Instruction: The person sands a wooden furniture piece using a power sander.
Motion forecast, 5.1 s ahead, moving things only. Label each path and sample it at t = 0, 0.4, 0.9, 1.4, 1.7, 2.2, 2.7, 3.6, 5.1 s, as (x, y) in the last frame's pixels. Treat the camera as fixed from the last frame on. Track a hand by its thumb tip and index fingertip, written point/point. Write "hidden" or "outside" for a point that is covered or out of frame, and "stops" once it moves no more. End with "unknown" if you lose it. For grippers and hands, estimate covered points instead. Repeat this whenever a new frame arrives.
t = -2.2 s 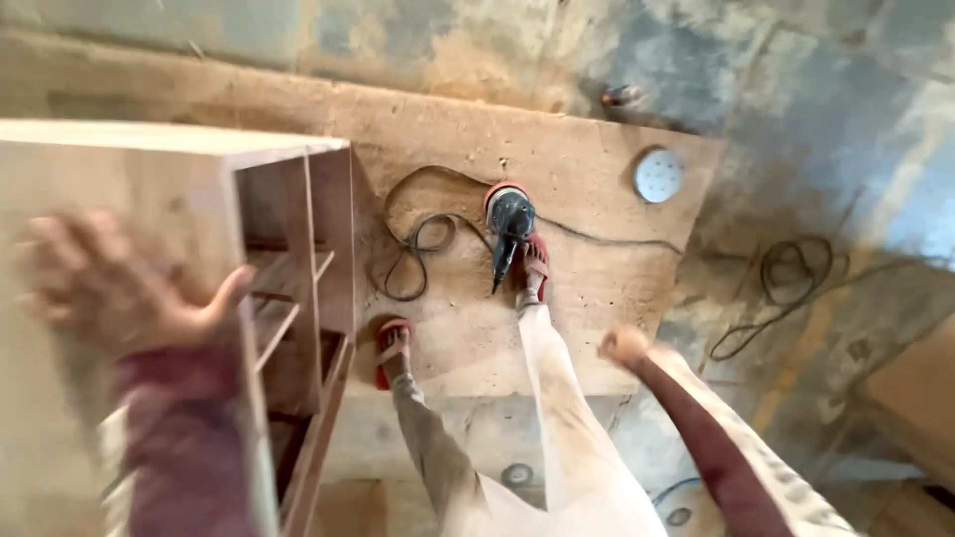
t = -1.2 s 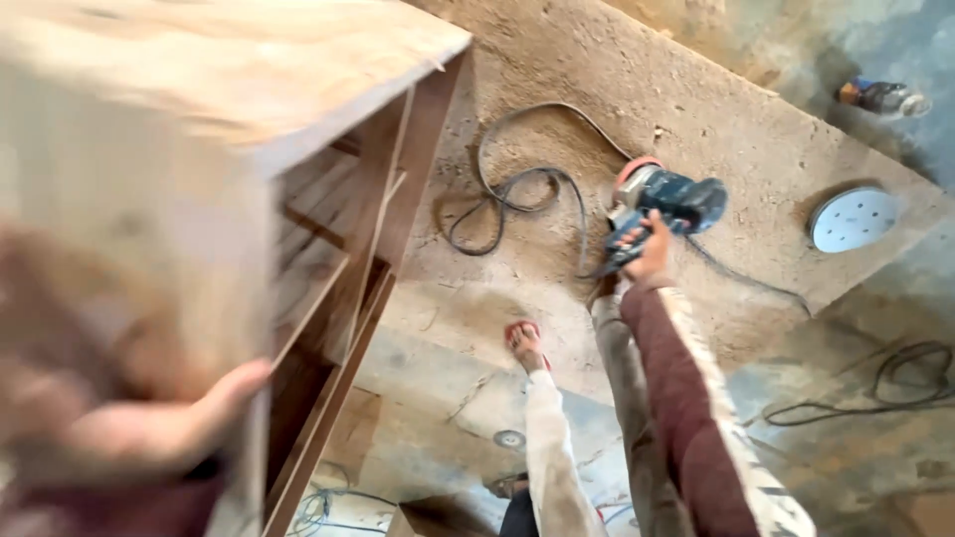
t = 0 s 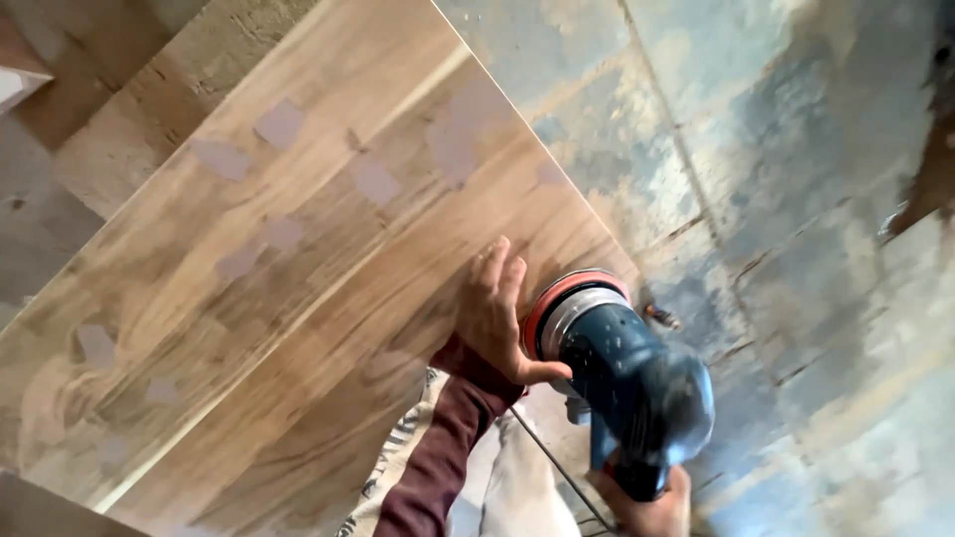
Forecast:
blue power sander with orange pad: (615, 365) (597, 316) (612, 270) (642, 263) (625, 254) (600, 244) (601, 237) (552, 240) outside
left hand: (573, 368)/(510, 255) (565, 354)/(503, 235) (643, 393)/(637, 240) (656, 299)/(642, 267) (691, 364)/(633, 257) (675, 332)/(622, 254) (652, 291)/(619, 243) (652, 328)/(594, 221) unknown
right hand: (592, 473)/(611, 467) (623, 395)/(634, 388) (671, 376)/(665, 339) (731, 380)/(696, 327) (723, 349)/(686, 314) (717, 335)/(672, 295) (720, 310)/(682, 277) (720, 319)/(690, 268) outside

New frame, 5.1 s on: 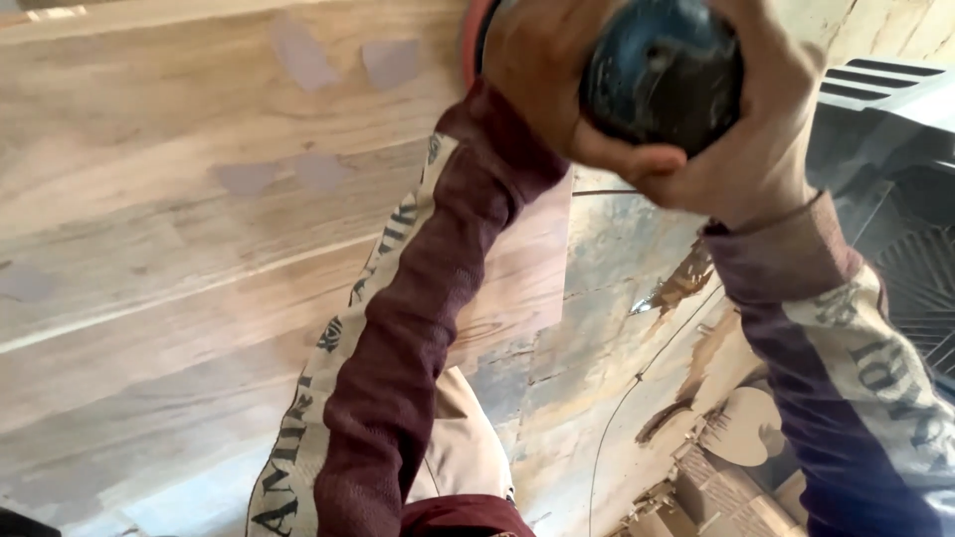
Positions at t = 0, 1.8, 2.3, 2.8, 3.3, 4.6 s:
blue power sander with orange pad: (612, 60) (592, 287) (569, 381) (551, 336) (564, 347) (572, 393)
right hand: (625, 127)/(676, 37) (598, 328)/(620, 285) (575, 420)/(594, 367) (563, 406)/(581, 357) (583, 385)/(609, 343) (578, 442)/(624, 391)

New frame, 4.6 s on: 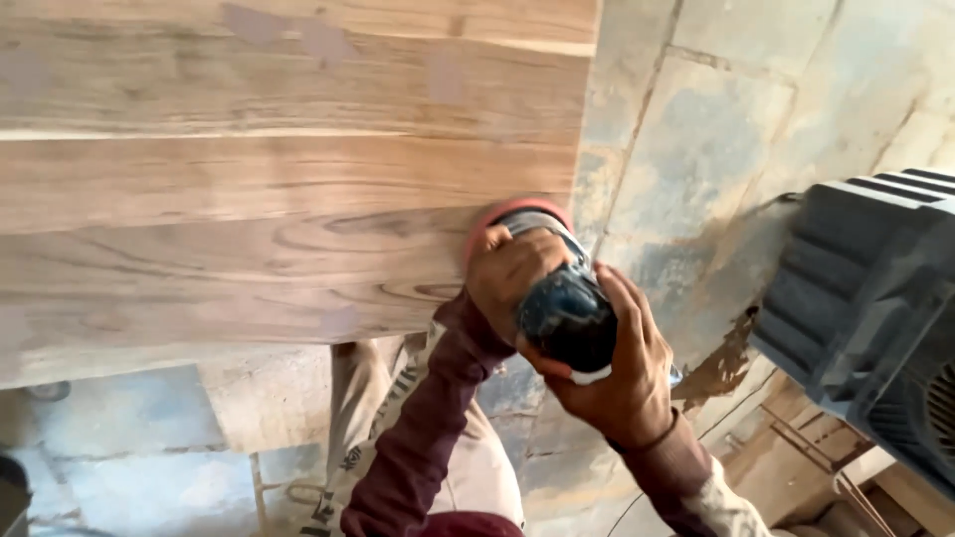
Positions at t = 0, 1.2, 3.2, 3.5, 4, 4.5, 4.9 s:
blue power sander with orange pad: (545, 283) (494, 60) outside (372, 87) (427, 282) (390, 352) (380, 339)
left hand: (580, 356)/(558, 249) (538, 146)/(532, 28) (475, 17)/outside (416, 185)/(404, 63) (452, 358)/(450, 251) (391, 420)/(407, 322) (386, 404)/(406, 327)
right hand: (540, 345)/(605, 266) (510, 105)/(544, 29) outside (362, 127)/(407, 70) (428, 323)/(453, 270) (370, 399)/(419, 352) (355, 387)/(406, 344)

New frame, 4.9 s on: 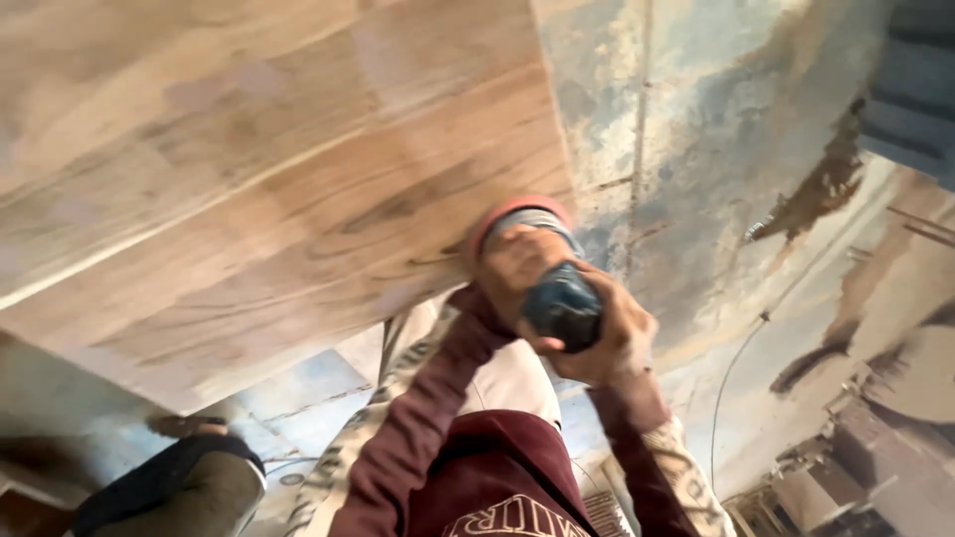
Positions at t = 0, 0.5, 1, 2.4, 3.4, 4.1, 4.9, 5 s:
blue power sander with orange pad: (545, 276) (413, 210) outside (304, 45) (242, 11) (361, 297) (286, 311) (269, 293)
left hand: (566, 335)/(563, 259) (444, 288)/(430, 178) outside (338, 103)/outside (271, 87)/outside (382, 349)/(357, 262) (306, 371)/(281, 275) (299, 353)/(264, 252)
right hand: (537, 326)/(577, 274) (408, 271)/(444, 194) outside (333, 124)/(330, 11) (290, 73)/outside (381, 348)/(365, 281) (329, 349)/(296, 288) (309, 332)/(274, 266)

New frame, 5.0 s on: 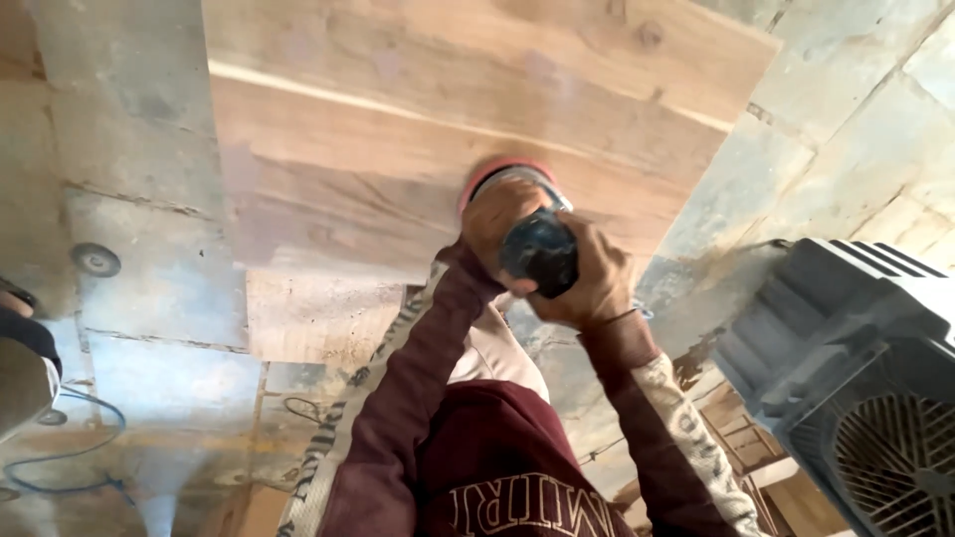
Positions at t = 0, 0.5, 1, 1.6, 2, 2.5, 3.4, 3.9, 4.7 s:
blue power sander with orange pad: (527, 231) (627, 125) (606, 91) (486, 248) (464, 265) (470, 257) (601, 33) (500, 147) (447, 215)
left hand: (544, 286)/(538, 201) (655, 188)/(651, 97) (613, 139)/(612, 66) (499, 294)/(495, 253) (481, 315)/(471, 243) (483, 318)/(479, 232) (647, 96)/outside (516, 202)/(516, 114) (461, 263)/(463, 188)
right hand: (518, 275)/(555, 216) (622, 170)/(673, 123) (605, 130)/(653, 89) (474, 299)/(496, 245) (479, 301)/(485, 250) (470, 299)/(494, 243) (604, 88)/(650, 12) (497, 182)/(532, 137) (443, 250)/(466, 197)

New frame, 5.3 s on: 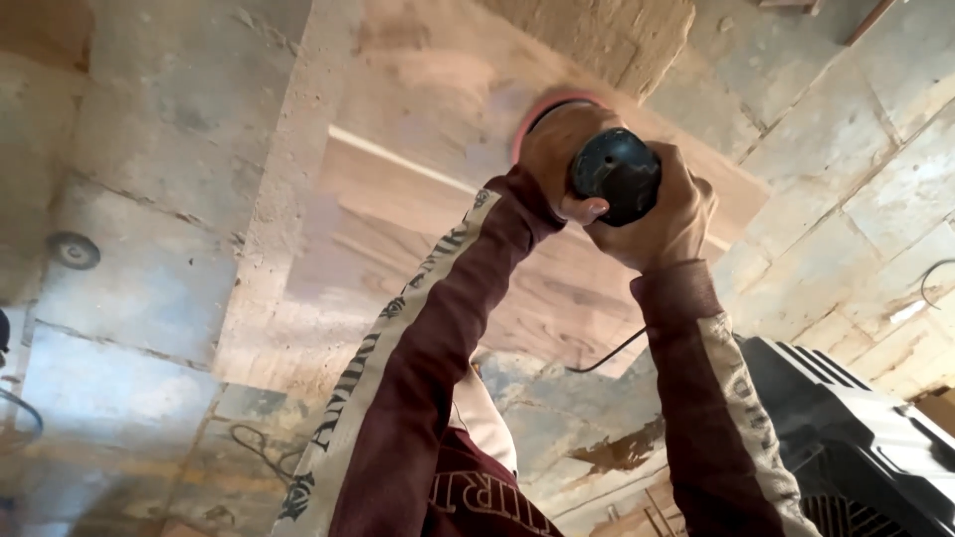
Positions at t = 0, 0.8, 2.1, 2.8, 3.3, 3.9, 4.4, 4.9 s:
blue power sander with orange pad: (594, 160) (396, 216) (205, 48) (208, 27) outside (289, 113) (176, 30) outside
left hand: (612, 210)/(616, 136) (403, 251)/(395, 190) (231, 37)/(225, 33) (190, 30)/outside outside (300, 106)/(303, 103) (172, 4)/(176, 2) outside
right hand: (587, 194)/(634, 154) (406, 251)/(415, 199) (195, 100)/(236, 55) (169, 93)/(204, 30) (216, 11)/outside (268, 154)/(304, 115) (143, 68)/(190, 37) outside

